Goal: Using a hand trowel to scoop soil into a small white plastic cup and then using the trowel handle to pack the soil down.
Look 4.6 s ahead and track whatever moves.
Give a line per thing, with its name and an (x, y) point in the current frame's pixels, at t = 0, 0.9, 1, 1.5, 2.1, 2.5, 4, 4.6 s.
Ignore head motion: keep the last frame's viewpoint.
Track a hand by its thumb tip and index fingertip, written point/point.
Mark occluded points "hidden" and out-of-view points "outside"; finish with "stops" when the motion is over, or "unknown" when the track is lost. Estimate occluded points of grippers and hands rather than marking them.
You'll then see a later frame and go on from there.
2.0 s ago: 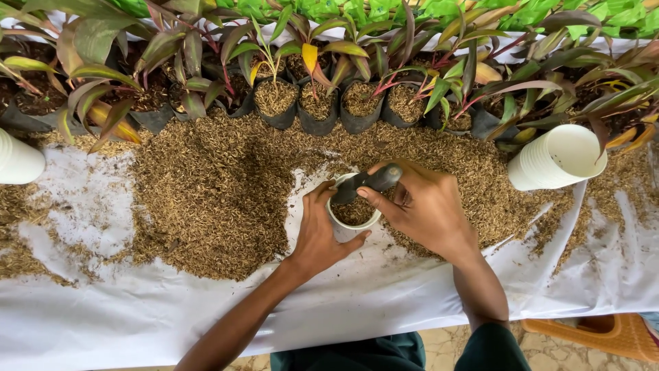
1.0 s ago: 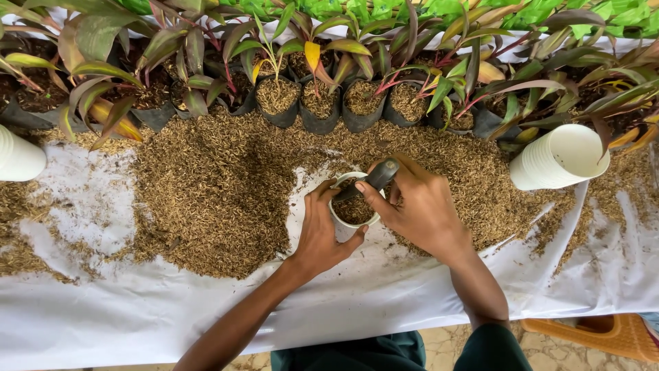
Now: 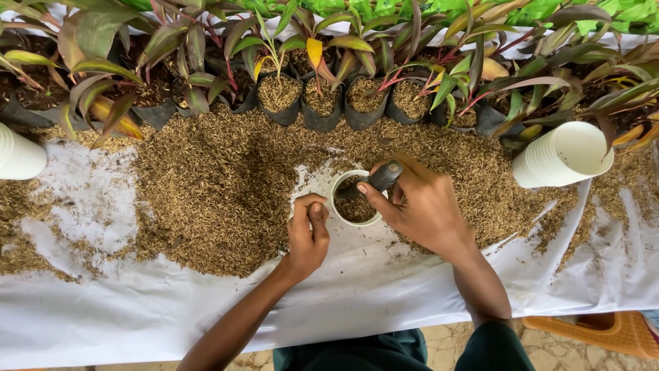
small dark hand trowel: (372, 182) (380, 181) (380, 182) (382, 183) (388, 184) (394, 178) (385, 173) (382, 169)
left hand: (315, 205)/(324, 204) (317, 202)/(322, 183) (320, 203)/(320, 181) (304, 210)/(290, 203) (298, 283)/(273, 295) (328, 184)/(348, 162) (358, 219)/(335, 163) (359, 217)/(335, 160)
right hand: (367, 185)/(376, 175) (374, 185)/(383, 172) (374, 188)/(381, 175) (371, 189)/(388, 177) (385, 194)/(392, 179) (390, 185)/(398, 169) (384, 179)/(393, 162) (385, 169)/(388, 151)

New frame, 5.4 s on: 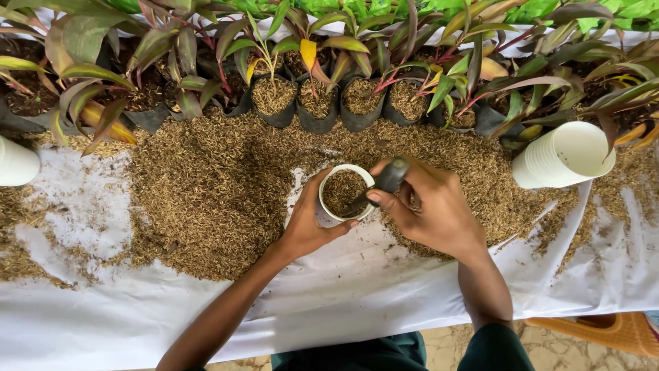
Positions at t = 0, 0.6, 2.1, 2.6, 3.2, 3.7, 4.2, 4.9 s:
small dark hand trowel: (378, 188) (372, 185) (374, 179) (384, 178) (363, 178) (361, 182) (371, 177) (360, 178)
right hand: (376, 193)/(375, 178) (363, 191)/(366, 181) (363, 179)/(371, 168) (374, 175)/(379, 162) (356, 182)/(364, 174) (353, 186)/(360, 175) (362, 183)/(370, 173) (349, 185)/(355, 175)

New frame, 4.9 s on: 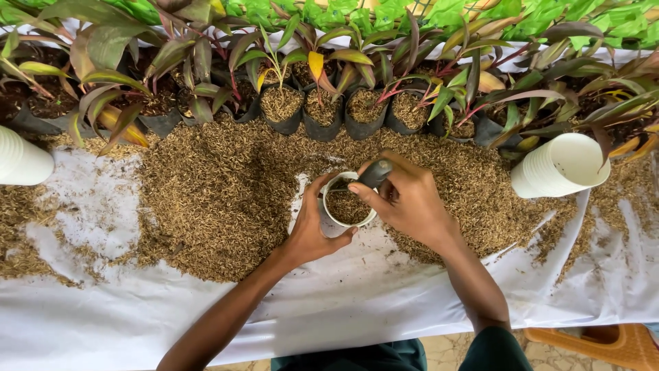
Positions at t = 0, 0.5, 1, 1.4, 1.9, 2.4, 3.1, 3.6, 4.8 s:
right hand: (354, 186)/(359, 176) (357, 188)/(361, 177) (360, 197)/(363, 181) (358, 193)/(362, 178) (363, 197)/(367, 183) (362, 190)/(365, 178) (363, 199)/(363, 186) (369, 195)/(361, 180) (372, 188)/(363, 172)

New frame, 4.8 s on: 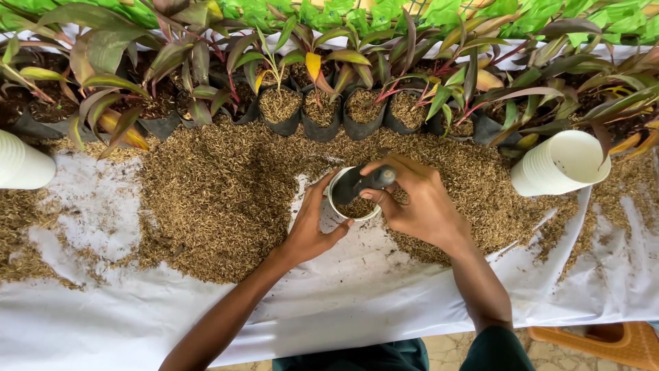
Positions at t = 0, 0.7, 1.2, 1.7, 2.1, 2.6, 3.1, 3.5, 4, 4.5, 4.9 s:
small dark hand trowel: (362, 182) (361, 180) (358, 180) (364, 174) (362, 173) (376, 173) (367, 178) (368, 179) (365, 185) (369, 186) (371, 187)
left hand: (350, 222)/(334, 172) (350, 227)/(334, 186) stops
right hand: (369, 190)/(360, 174) (365, 186)/(361, 169) (359, 187)/(357, 173) (365, 177)/(369, 161) (361, 180)/(367, 164) (372, 173)/(378, 157) (371, 186)/(377, 161) (373, 186)/(372, 166) (369, 191)/(368, 172) (377, 194)/(368, 176) (378, 193)/(373, 174)

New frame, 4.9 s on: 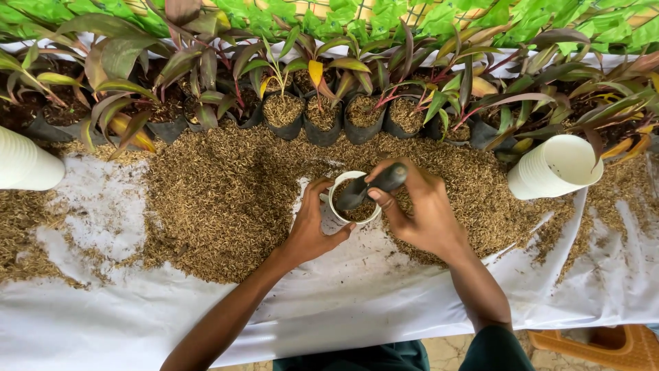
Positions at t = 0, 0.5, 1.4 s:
left hand: (352, 224)/(333, 182) (352, 225)/(336, 184) (353, 225)/(345, 200)

